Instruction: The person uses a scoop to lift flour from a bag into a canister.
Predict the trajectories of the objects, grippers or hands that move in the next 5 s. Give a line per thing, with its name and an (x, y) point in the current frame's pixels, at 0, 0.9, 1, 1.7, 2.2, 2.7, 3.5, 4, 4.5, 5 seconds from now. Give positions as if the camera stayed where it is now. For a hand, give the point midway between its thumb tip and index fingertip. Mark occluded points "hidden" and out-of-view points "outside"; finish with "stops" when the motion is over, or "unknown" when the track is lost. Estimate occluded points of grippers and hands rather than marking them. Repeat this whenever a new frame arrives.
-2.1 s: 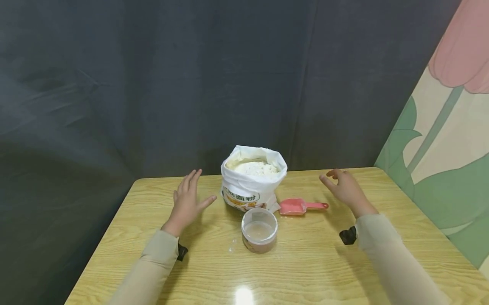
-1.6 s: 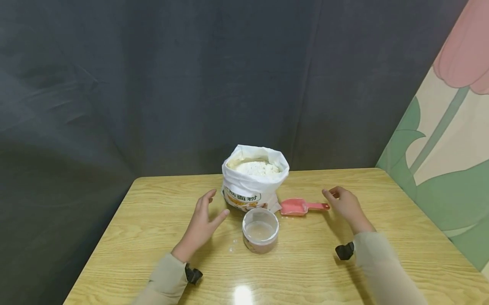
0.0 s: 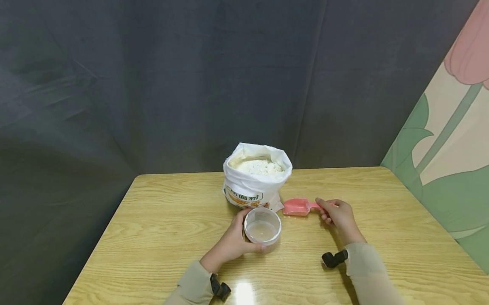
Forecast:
pink plastic scoop: (305, 207) (304, 204) (305, 204) (311, 198) (314, 193) (321, 186) (325, 168) (312, 159) (301, 157) (296, 157)
right hand: (325, 202) (325, 197) (326, 196) (334, 191) (338, 184) (347, 177) (355, 159) (340, 148) (329, 145) (319, 147)

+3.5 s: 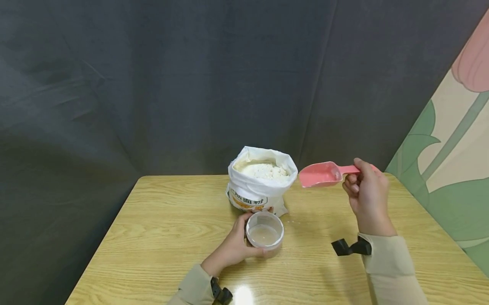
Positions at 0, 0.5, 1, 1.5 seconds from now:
pink plastic scoop: (332, 173) (319, 164) (308, 162) (302, 161)
right hand: (362, 164) (348, 153) (336, 150) (325, 151)

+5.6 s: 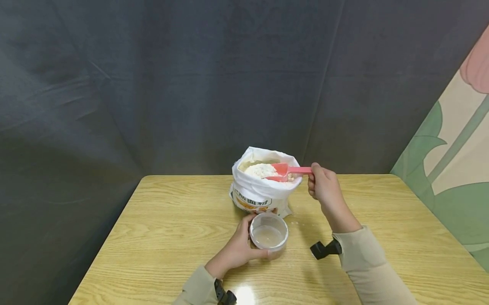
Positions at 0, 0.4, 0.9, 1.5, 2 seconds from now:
pink plastic scoop: (287, 171) (287, 170) (289, 168) (293, 165) (295, 165)
right hand: (319, 172) (321, 171) (324, 169) (329, 168) (336, 168)

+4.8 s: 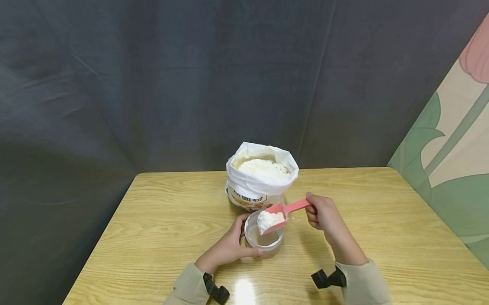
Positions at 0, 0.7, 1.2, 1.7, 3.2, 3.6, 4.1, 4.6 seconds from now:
pink plastic scoop: (283, 213) (282, 216) (281, 218) (280, 218) (277, 221) (277, 220) stops
right hand: (315, 203) (311, 204) (308, 206) (308, 206) (297, 214) (299, 213) (303, 210) (308, 209)

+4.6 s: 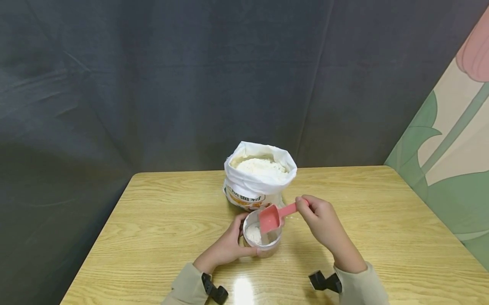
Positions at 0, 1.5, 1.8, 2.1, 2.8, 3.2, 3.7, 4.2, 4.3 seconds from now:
pink plastic scoop: (277, 216) (286, 196) (289, 184) (292, 168) (289, 160) (285, 162) (278, 161) (272, 160) (270, 160)
right hand: (306, 208) (330, 189) (335, 181) (337, 170) (325, 162) (319, 161) (309, 156) (297, 153) (295, 153)

